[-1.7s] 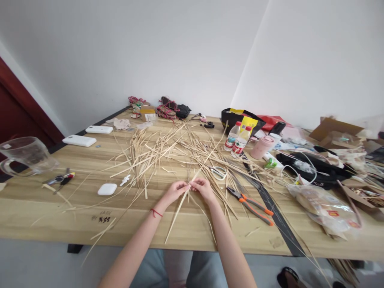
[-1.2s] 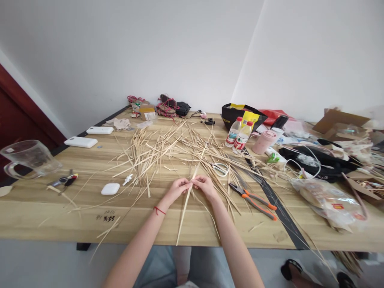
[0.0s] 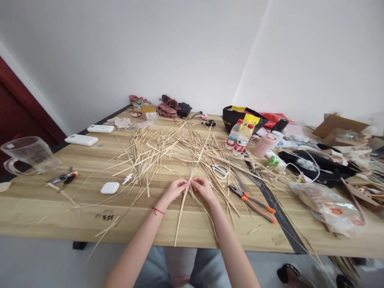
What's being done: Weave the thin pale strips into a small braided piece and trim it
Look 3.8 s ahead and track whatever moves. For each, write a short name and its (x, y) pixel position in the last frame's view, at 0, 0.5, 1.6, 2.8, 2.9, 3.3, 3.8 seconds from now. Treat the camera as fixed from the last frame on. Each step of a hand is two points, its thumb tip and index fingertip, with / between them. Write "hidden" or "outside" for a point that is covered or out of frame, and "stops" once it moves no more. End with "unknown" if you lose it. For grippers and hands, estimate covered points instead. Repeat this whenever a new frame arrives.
long thin pale strip: (191, 177) (190, 176) (191, 170) (197, 178) (199, 174) (185, 160) (186, 160)
left hand: (191, 185)/(192, 187) (189, 186)/(188, 186) (192, 187)/(189, 187) (189, 189)/(189, 188) (189, 191)/(190, 190) (184, 180)/(184, 178) (185, 179)/(186, 178)
right hand: (191, 182)/(190, 183) (189, 183)/(189, 184) (190, 183)/(189, 183) (199, 175)/(200, 179) (200, 175)/(200, 179) (193, 180)/(191, 181) (185, 187)/(184, 189)

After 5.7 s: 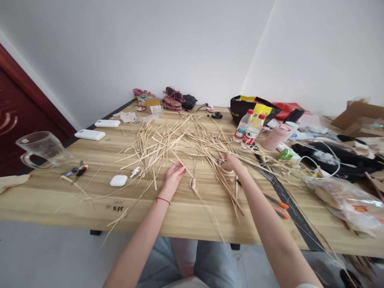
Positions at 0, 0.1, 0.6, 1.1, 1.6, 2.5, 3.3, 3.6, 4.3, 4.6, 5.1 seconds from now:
long thin pale strip: (175, 154) (176, 153) (172, 153) (168, 153) stops
white-handled scissors: hidden (226, 164) (244, 148) (206, 184) stops

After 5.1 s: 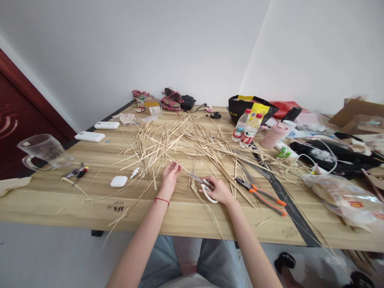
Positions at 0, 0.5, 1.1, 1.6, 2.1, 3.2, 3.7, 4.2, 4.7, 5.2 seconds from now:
long thin pale strip: (166, 154) (166, 155) (164, 156) (165, 155) (164, 155) (160, 154) (159, 153) (161, 154) (156, 150) (157, 151)

